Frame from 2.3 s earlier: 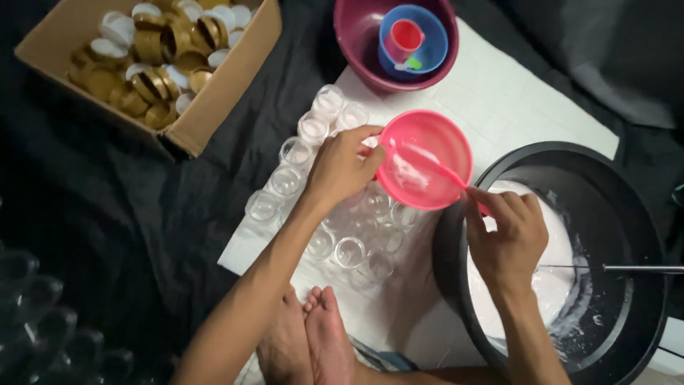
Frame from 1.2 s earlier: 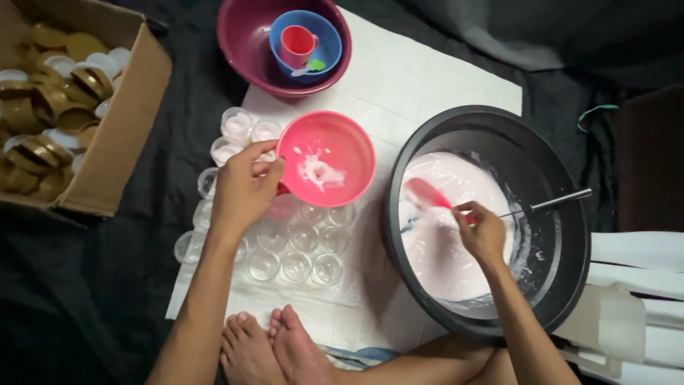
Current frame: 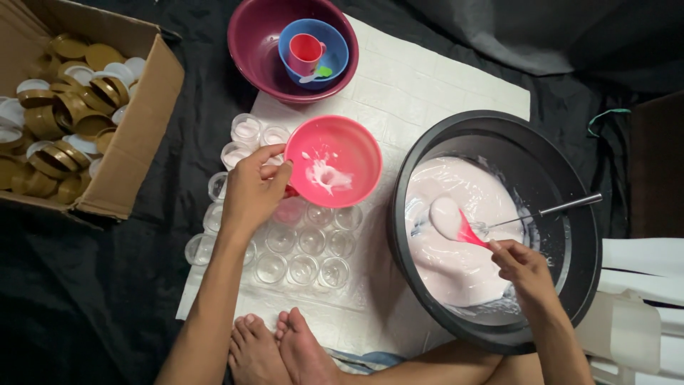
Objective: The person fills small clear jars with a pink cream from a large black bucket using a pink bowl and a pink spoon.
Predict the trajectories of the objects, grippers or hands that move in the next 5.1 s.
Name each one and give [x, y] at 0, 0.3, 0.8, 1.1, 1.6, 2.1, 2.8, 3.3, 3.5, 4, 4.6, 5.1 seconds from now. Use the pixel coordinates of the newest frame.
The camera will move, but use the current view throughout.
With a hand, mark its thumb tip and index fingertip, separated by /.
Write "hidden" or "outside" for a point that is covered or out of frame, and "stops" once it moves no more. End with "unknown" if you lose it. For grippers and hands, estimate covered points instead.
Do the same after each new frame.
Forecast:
pink bowl-shaped funnel: [333, 160] [334, 163] [332, 165] [334, 163] [335, 163] [332, 161] [328, 157] [328, 157] [328, 159] [322, 149] [313, 148] [355, 198]
pink plastic spoon: [470, 234] [492, 219] [390, 170] [380, 166] [383, 164] [383, 162] [381, 166] [385, 159] [398, 159] [484, 210] [473, 231] [466, 231]
left hand: [289, 165]/[289, 148] [291, 164]/[293, 149] [290, 162]/[294, 149] [293, 162]/[294, 145] [292, 165]/[295, 146] [288, 165]/[292, 145] [284, 161]/[287, 142] [284, 157]/[290, 144] [284, 158]/[290, 146] [273, 155]/[281, 139] [265, 153]/[272, 139] [309, 193]/[313, 175]
right hand: [491, 243]/[488, 249] [516, 227]/[513, 232] [412, 175]/[409, 176] [398, 171]/[403, 170] [399, 169]/[402, 168] [399, 167]/[402, 166] [406, 162]/[403, 170] [415, 158]/[409, 169] [429, 162]/[422, 171] [508, 219]/[503, 228] [490, 239]/[486, 249] [478, 241]/[482, 241]

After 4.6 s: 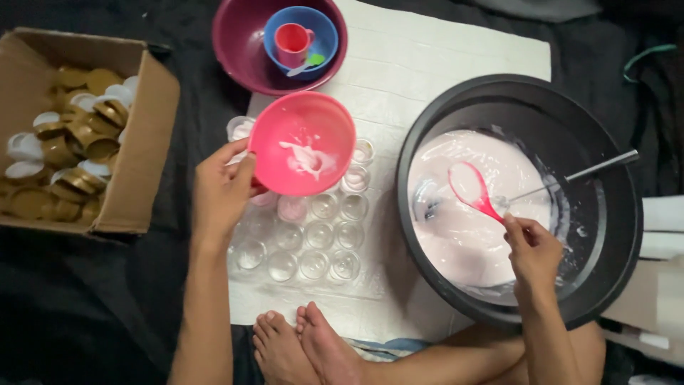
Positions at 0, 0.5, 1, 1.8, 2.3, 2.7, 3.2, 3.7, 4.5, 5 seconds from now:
pink bowl-shaped funnel: [302, 143] [354, 190] [346, 197] [353, 195] [354, 195] [353, 193] [351, 194] [349, 192] [353, 189] [356, 188]
pink plastic spoon: [488, 207] [482, 208] [504, 176] [468, 193] [509, 195] [515, 193] [416, 189] [414, 189] [430, 184] [434, 187]
left hand: [253, 156]/[261, 140] [304, 191]/[308, 171] [306, 203]/[305, 183] [309, 203]/[309, 185] [307, 204]/[309, 183] [306, 200]/[312, 181] [303, 199]/[309, 180] [303, 197]/[310, 178] [309, 190]/[317, 173] [312, 187]/[320, 178]
right hand: [508, 214]/[505, 225] [496, 218]/[501, 217] [511, 187]/[513, 185] [486, 194]/[484, 207] [533, 203]/[527, 209] [543, 200]/[540, 205] [439, 199]/[441, 194] [437, 203]/[442, 194] [454, 197]/[462, 187] [455, 205]/[464, 193]

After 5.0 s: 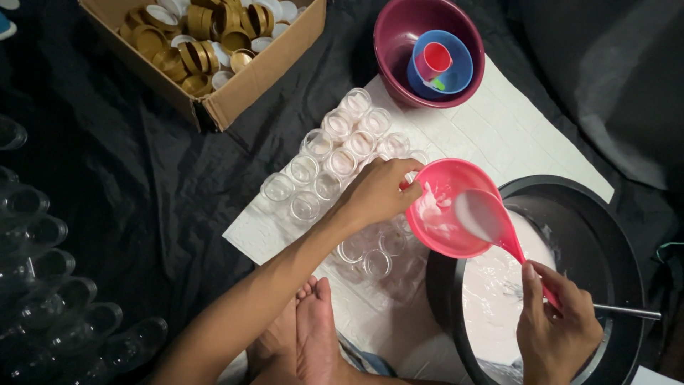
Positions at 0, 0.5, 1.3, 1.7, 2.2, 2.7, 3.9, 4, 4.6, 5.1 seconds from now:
pink plastic spoon: [513, 246] [512, 244] [500, 238] [500, 240] [505, 244] [498, 246] [493, 293] [500, 290] [538, 254] [510, 235]
left hand: [419, 185]/[423, 182] [418, 186]/[425, 184] [417, 184]/[424, 183] [419, 182]/[429, 176] [423, 184]/[430, 168] [422, 188]/[429, 170] stops
right hand: [526, 269]/[536, 265] [523, 270]/[532, 266] [510, 267]/[527, 262] [509, 272]/[522, 266] [511, 266]/[517, 264] [505, 267]/[510, 262] [511, 304]/[504, 308] [520, 306]/[513, 310] [564, 275]/[556, 274] [526, 253]/[522, 251]

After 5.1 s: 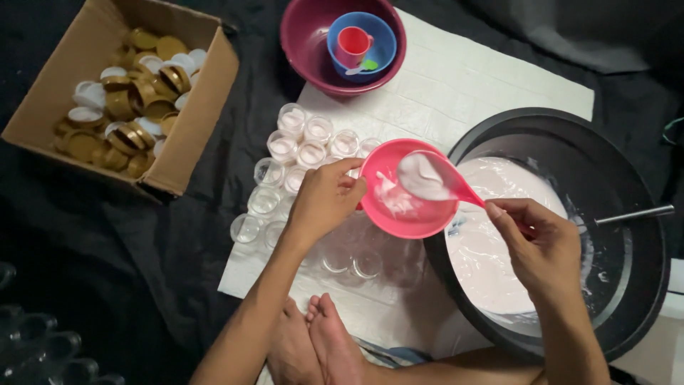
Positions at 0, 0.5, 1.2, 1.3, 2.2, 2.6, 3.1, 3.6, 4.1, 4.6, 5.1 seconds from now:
pink bowl-shaped funnel: [408, 188] [410, 189] [409, 189] [409, 189] [412, 190] [403, 188] [353, 167] [360, 180] [353, 188] [350, 190] [356, 199]
pink plastic spoon: [469, 195] [468, 201] [472, 203] [474, 203] [485, 202] [493, 203] [545, 215] [533, 205] [491, 200] [477, 222] [520, 266]
left hand: [362, 182]/[368, 165] [363, 180]/[374, 169] [363, 181]/[374, 168] [363, 180]/[375, 169] [364, 181]/[370, 163] [355, 180]/[363, 162] [303, 171]/[311, 155] [313, 180]/[317, 164] [315, 191]/[315, 169] [315, 190]/[316, 163] [324, 201]/[326, 184]
right hand: [489, 207]/[487, 206] [492, 211]/[488, 209] [505, 207]/[495, 211] [507, 208]/[498, 210] [520, 209]/[511, 209] [528, 211]/[518, 212] [577, 226]/[569, 233] [543, 218]/[547, 215] [513, 211]/[511, 207] [493, 229]/[488, 225] [534, 270]/[534, 279]

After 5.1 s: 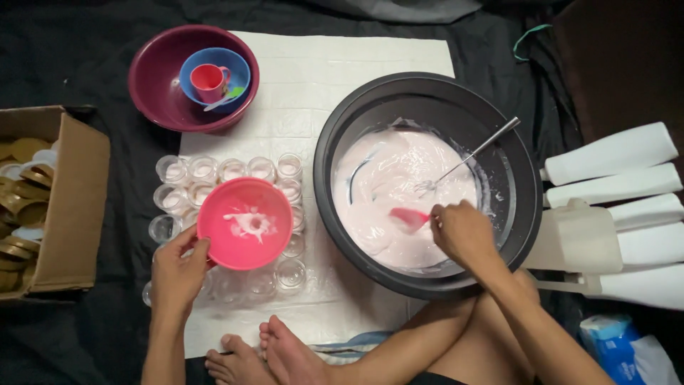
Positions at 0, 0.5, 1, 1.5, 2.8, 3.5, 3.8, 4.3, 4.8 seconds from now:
pink bowl-shaped funnel: [245, 224] [248, 229] [236, 219] [241, 213] [233, 213] stops
pink plastic spoon: [423, 218] [386, 226] [389, 219] [410, 202] [291, 193] [291, 190] [288, 191] [279, 197] [276, 199]
left hand: [208, 239]/[210, 222] [204, 238]/[211, 229] [195, 229]/[193, 208] [193, 225]/[197, 204] [183, 219]/[197, 200] [184, 218]/[201, 200] [185, 217]/[202, 202] [182, 217]/[198, 201] [179, 217]/[198, 204]
right hand: [434, 217]/[439, 225] [399, 225]/[404, 232] [406, 216]/[403, 229] [430, 204]/[428, 218] [308, 196]/[315, 194] [310, 198]/[317, 195] [306, 201]/[312, 197] [300, 207]/[304, 202] [298, 209]/[302, 203]

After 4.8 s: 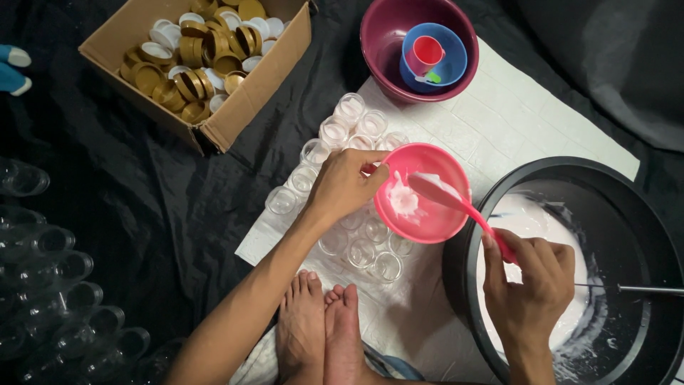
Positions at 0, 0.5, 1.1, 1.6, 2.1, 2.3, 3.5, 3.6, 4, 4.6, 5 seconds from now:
pink bowl-shaped funnel: [422, 192] [423, 193] [424, 197] [421, 199] [423, 196] [427, 199] [416, 192] [403, 193] [384, 186] [402, 191] [426, 196]
pink plastic spoon: [470, 211] [462, 210] [443, 209] [451, 204] [457, 210] [445, 213] [568, 277] [566, 278] [508, 267] [531, 276] [572, 276]
left hand: [384, 167]/[397, 165] [384, 167]/[396, 167] [386, 169]/[397, 160] [385, 169]/[397, 159] [388, 169]/[398, 158] [389, 170]/[401, 157] [381, 171]/[384, 155] [373, 173]/[376, 157] [360, 169]/[360, 154] [369, 174]/[373, 161] [388, 176]/[390, 162]
right hand: [487, 235]/[495, 233] [477, 232]/[482, 231] [467, 229]/[459, 232] [473, 224]/[468, 222] [481, 231]/[474, 232] [471, 235]/[463, 234] [577, 289]/[581, 290] [574, 290]/[574, 290] [520, 272]/[516, 278] [550, 287]/[543, 292] [597, 287]/[592, 291]

